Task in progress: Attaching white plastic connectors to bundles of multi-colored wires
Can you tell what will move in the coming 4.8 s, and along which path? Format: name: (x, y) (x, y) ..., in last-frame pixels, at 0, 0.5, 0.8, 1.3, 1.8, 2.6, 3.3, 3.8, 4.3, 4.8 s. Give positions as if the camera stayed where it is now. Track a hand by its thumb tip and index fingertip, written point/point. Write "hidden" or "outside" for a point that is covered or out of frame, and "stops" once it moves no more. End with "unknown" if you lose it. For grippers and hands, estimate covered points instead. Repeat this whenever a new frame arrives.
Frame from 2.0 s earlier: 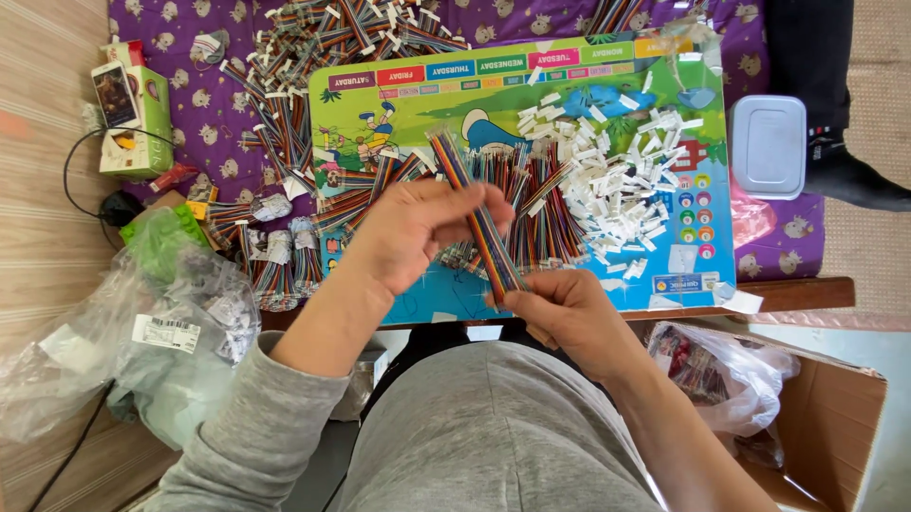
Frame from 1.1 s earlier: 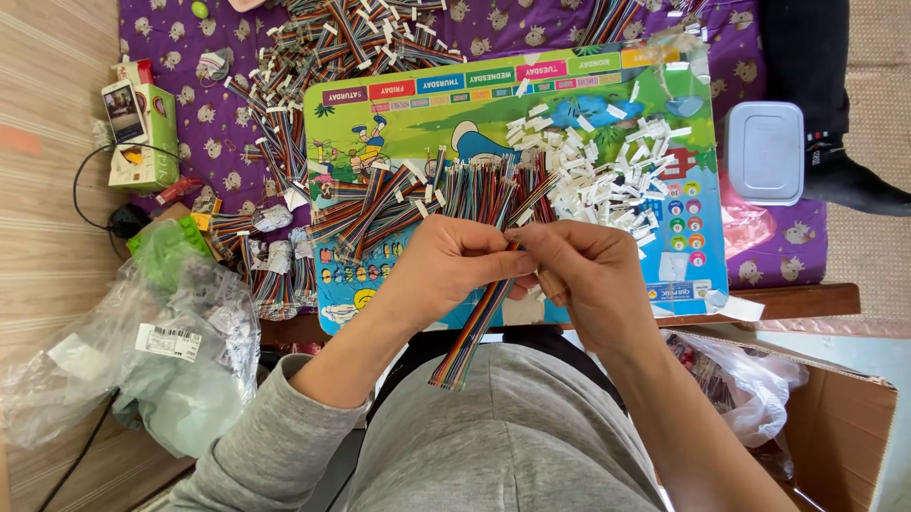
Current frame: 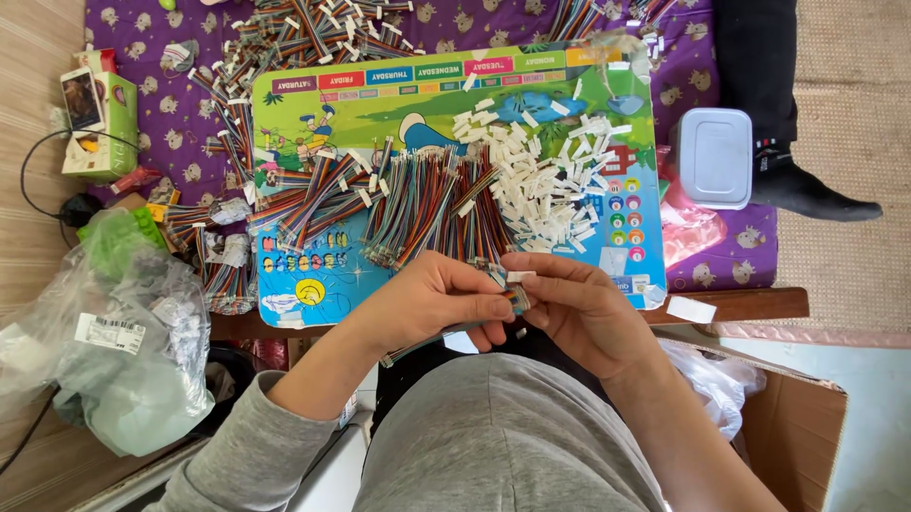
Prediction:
multi-colored wire bundle: (444, 321) (446, 315) (446, 314) (450, 297) (440, 302) (435, 305) (438, 290) (449, 289) (478, 264) (480, 254)
white plastic connector: (520, 276) (525, 288) (537, 293) (537, 281) (527, 287) (516, 288) (515, 273) (514, 274) (515, 258) (509, 255)
left hand: (510, 312)/(514, 314) (517, 301)/(519, 304) (515, 309)/(513, 315) (517, 293)/(514, 300) (504, 299)/(507, 306) (496, 300)/(501, 305) (504, 284)/(510, 301) (493, 274)/(496, 297) (507, 260)/(502, 289) (497, 258)/(487, 282)
right hand: (529, 280)/(508, 263) (528, 295)/(514, 276) (546, 293)/(530, 280) (548, 284)/(532, 269) (540, 288)/(525, 271) (521, 288)/(515, 279) (516, 278)/(514, 273) (517, 285)/(511, 277) (513, 265)/(513, 259) (507, 258)/(506, 255)

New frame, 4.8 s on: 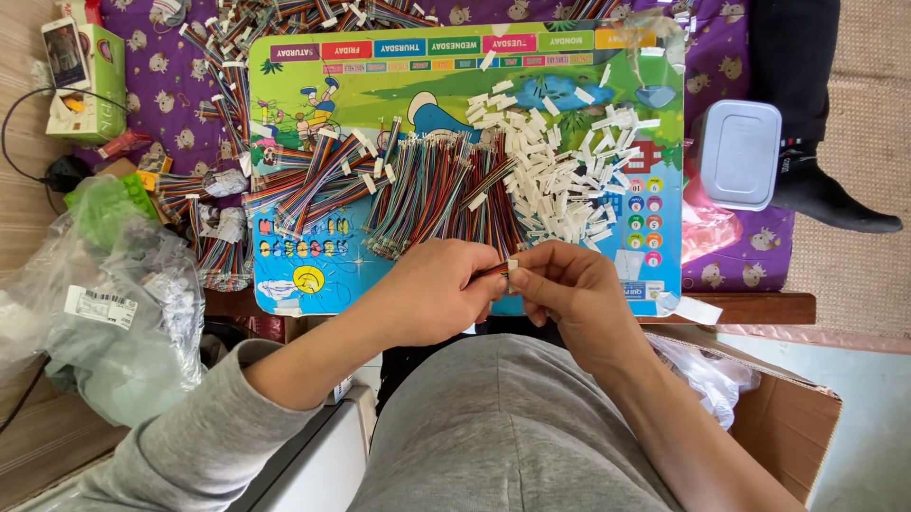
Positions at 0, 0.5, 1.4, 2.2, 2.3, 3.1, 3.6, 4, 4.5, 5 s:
multi-colored wire bundle: (481, 274) (448, 277) hidden hidden hidden hidden hidden hidden hidden hidden
multi-colored wire bundle: hidden hidden (419, 177) (481, 140) (489, 140) (442, 175) (462, 270) (454, 272) (451, 283) (439, 274)
white plastic connector: (512, 273) (489, 273) hidden hidden hidden hidden hidden hidden hidden hidden
handful of white connectors: hidden hidden hidden (529, 246) (529, 249) (536, 227) (540, 214) (536, 221) (528, 233) (526, 257)
left hand: (500, 280)/(488, 305) (471, 283)/(461, 296) (397, 195)/(388, 196) (492, 231)/(503, 206) (493, 233)/(500, 197) (396, 109)/(412, 100) (494, 203)/(490, 225) (497, 209)/(484, 232) (495, 221)/(480, 241) (484, 223)/(489, 234)
right hand: (510, 275)/(509, 269) (501, 278)/(496, 272) (541, 193)/(561, 171) (507, 207)/(494, 229) (501, 214)/(491, 223) (499, 233)/(491, 238) (514, 163)/(491, 174) (474, 184)/(463, 189) (479, 179)/(469, 199) (496, 196)/(487, 211)

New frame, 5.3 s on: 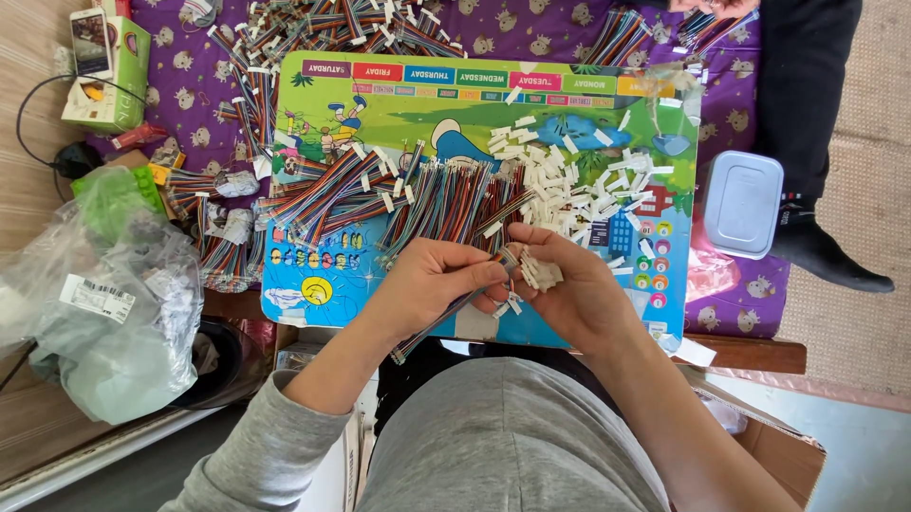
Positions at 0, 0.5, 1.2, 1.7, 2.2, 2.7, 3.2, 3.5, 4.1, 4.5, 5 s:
multi-colored wire bundle: (448, 309) (447, 317) (470, 318) (450, 305) (437, 309) (430, 306) (429, 315) (428, 312) (430, 312) (430, 314) (436, 310)
white plastic connector: hidden (512, 265) (520, 243) (519, 266) (523, 283) (520, 289) (517, 295) (515, 298) (512, 297) (512, 299) (503, 299)
handful of white connectors: (539, 272) (532, 299) (553, 296) (569, 316) (584, 317) (582, 324) (579, 333) (577, 333) (573, 329) (570, 320) (552, 300)
left hand: (506, 270)/(508, 277) (507, 283)/(509, 293) (529, 287)/(538, 287) (520, 288)/(516, 294) (507, 305)/(502, 313) (503, 306)/(499, 308) (501, 314)/(501, 314) (499, 315)/(498, 317) (496, 313)/(498, 315) (499, 314)/(497, 316) (495, 318)/(492, 326)
right hand: (535, 254)/(510, 229) (511, 268)/(504, 248) (522, 243)/(511, 233) (524, 279)/(513, 264) (537, 290)/(524, 277) (531, 294)/(519, 275) (527, 306)/(519, 292) (527, 303)/(517, 291) (518, 301)/(513, 290) (514, 301)/(511, 290) (504, 305)/(503, 296)

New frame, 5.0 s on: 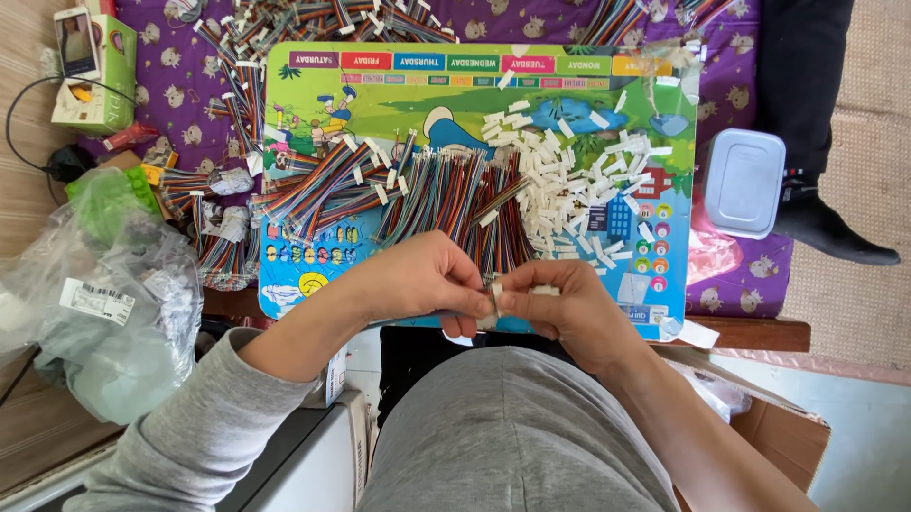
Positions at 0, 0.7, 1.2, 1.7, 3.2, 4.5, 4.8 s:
multi-colored wire bundle: (427, 309) (471, 275) (463, 273) (321, 187) stops
multi-colored wire bundle: hidden hidden hidden hidden (469, 231) (456, 333) (457, 337)
white plastic connector: (497, 294) (507, 271) (495, 269) hidden hidden hidden hidden
handful of white connectors: (547, 293) (553, 283) (544, 283) (559, 288) (539, 315) (549, 311) (549, 313)
left hand: (489, 314)/(486, 322) (499, 286)/(491, 319) (484, 281)/(484, 310) (464, 291)/(436, 290) (494, 249)/(503, 250) (513, 280)/(516, 288) (510, 282)/(512, 290)
right hand: (499, 300)/(498, 291) (508, 275)/(509, 266) (499, 273)/(497, 265) (546, 240)/(528, 248) (496, 309)/(494, 320) (522, 242)/(509, 269) (526, 252)/(512, 280)

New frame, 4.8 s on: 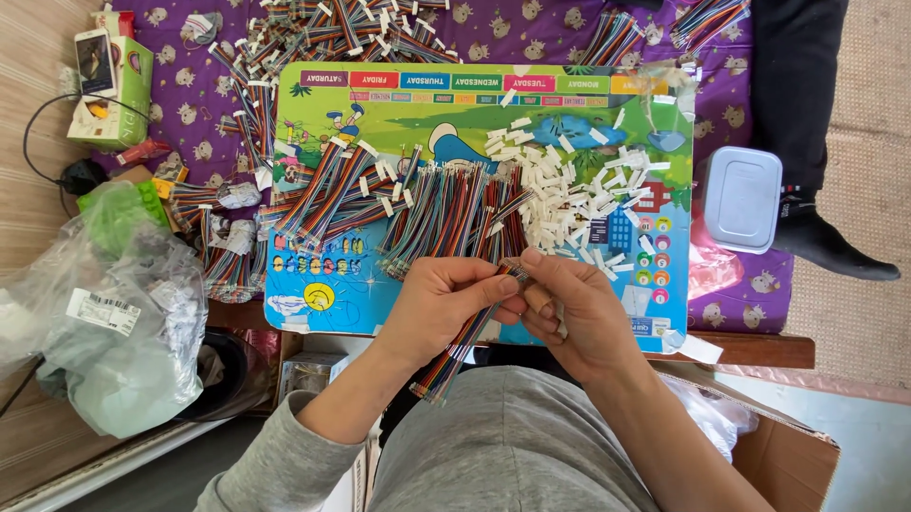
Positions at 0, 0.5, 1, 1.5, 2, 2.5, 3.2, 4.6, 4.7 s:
multi-colored wire bundle: (464, 338) (449, 345) (452, 341) (447, 338) (444, 340) (432, 333) (425, 330) (425, 335) (424, 346)
white plastic connector: hidden (533, 269) (517, 286) (525, 298) (528, 310) (524, 302) (521, 304) (511, 297) (507, 308)
left hand: (517, 284)/(519, 291) (511, 302)/(514, 304) (520, 309)/(523, 310) (524, 321)/(523, 322) (520, 329)/(519, 330) (508, 324)/(504, 326) (507, 323)/(507, 327) (502, 313)/(501, 320) (502, 321)/(503, 328)
right hand: (532, 256)/(519, 283) (539, 278)/(521, 247) (521, 298)/(512, 280) (534, 294)/(530, 296) (520, 289)/(520, 296) (528, 290)/(517, 288) (529, 311)/(520, 290) (513, 304)/(510, 300) (509, 316)/(506, 308)

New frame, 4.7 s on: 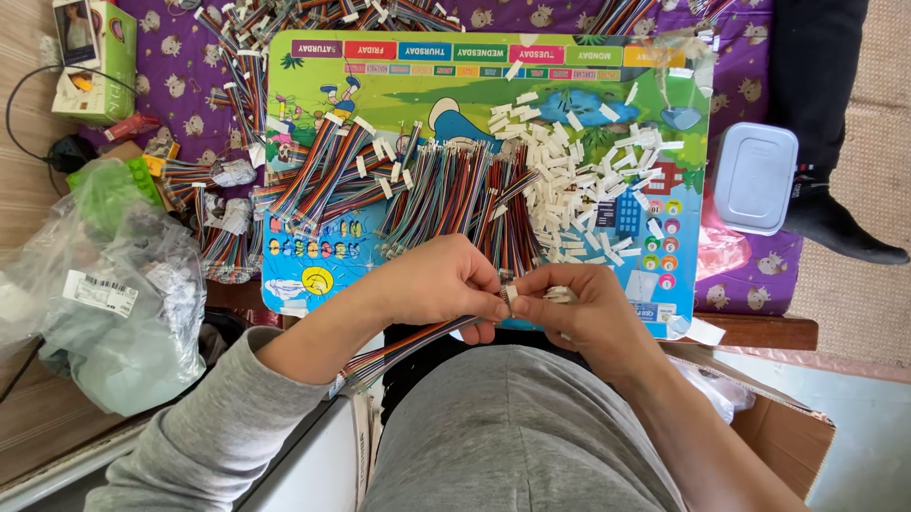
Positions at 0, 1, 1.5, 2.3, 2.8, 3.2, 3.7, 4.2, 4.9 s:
multi-colored wire bundle: (424, 337) (446, 315) (446, 313) (477, 294) (470, 299) (343, 183) hidden hidden hidden
multi-colored wire bundle: hidden hidden hidden hidden hidden (475, 250) (476, 243) (473, 240) (500, 220)
handful of white connectors: (561, 296) (573, 309) (569, 302) (562, 305) (550, 308) (571, 302) hidden hidden (533, 353)
left hand: (505, 311)/(506, 319) (500, 274)/(500, 291) (501, 299)/(498, 326) (493, 306)/(478, 325) (491, 311)/(483, 339) (387, 197)/(378, 175) (471, 311)/(464, 308) (457, 273)/(458, 287) (516, 299)/(517, 313)
right hand: (512, 305)/(509, 297) (525, 301)/(520, 294) (521, 302)/(521, 295) (515, 299)/(517, 291) (504, 299)/(502, 290) (567, 246)/(536, 264) (480, 296)/(475, 302) (471, 293)/(466, 302) (500, 309)/(501, 330)

